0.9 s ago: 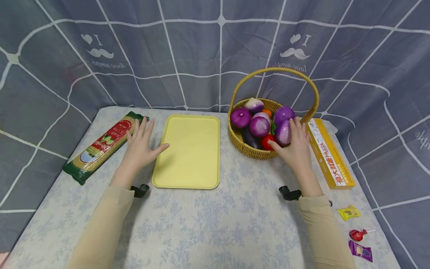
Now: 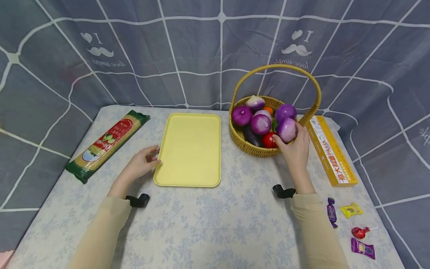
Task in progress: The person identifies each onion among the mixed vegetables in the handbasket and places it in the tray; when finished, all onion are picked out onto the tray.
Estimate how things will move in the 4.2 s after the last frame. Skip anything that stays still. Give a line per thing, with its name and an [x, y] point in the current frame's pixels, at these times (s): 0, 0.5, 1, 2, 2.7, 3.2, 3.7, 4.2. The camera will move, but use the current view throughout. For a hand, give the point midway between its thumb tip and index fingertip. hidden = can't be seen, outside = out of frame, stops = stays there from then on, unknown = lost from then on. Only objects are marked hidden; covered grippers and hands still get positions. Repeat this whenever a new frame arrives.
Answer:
violet onion with white streaks: [287, 130] [287, 129] [264, 122] [188, 128] stops
right hand: [284, 129] [285, 128] [261, 121] [189, 125] [191, 128] [207, 130] [255, 125] [262, 125]

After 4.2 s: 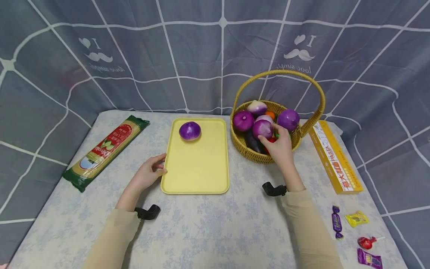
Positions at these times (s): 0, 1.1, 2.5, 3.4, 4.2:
magenta onion with pale patch: [263, 130] [260, 129] [212, 133] stops
right hand: [264, 130] [258, 129] [209, 132] [211, 128] [245, 118]

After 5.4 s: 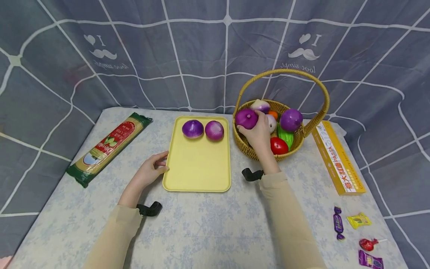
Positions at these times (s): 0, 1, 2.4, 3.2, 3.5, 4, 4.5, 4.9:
deep magenta onion: [246, 119] [193, 147] stops
right hand: [245, 118] [192, 147] [197, 142] [277, 125] [289, 120] [288, 116] [285, 117] [279, 117]

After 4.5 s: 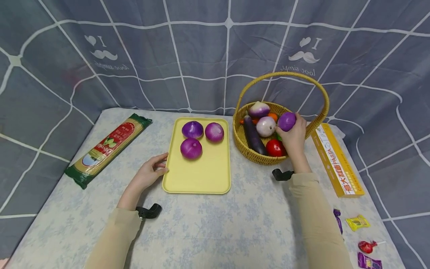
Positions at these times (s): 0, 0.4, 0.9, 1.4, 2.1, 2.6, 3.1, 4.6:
round violet onion: [288, 122] [284, 122] [251, 137] [223, 148] [216, 150] [212, 151] stops
right hand: [285, 119] [280, 119] [247, 135] [218, 147] [211, 149] [211, 150] [213, 150] [268, 122]

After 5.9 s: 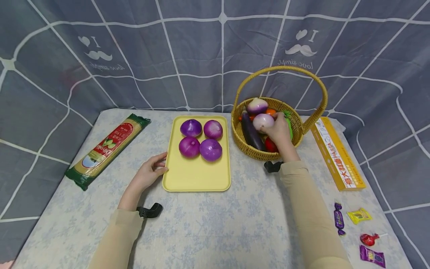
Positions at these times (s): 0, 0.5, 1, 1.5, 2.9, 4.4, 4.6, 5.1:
pale lilac onion: [263, 123] [265, 122] [254, 125] [212, 157] [184, 166] stops
right hand: [266, 121] [266, 120] [255, 126] [213, 155] [189, 166] [258, 98] [260, 98] [259, 103]

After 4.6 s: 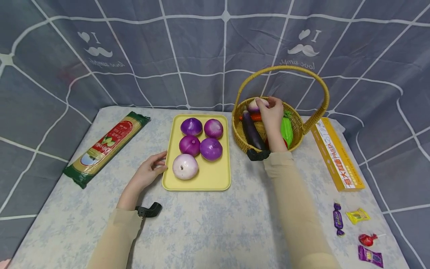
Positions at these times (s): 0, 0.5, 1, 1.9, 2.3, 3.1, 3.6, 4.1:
cream and purple onion: [257, 105] [259, 105] [259, 106] [254, 118] [233, 146] [213, 173] [212, 170] [212, 169]
right hand: [261, 98] [260, 102] [259, 105] [255, 118] [234, 146] [212, 173] [212, 170] [214, 170]

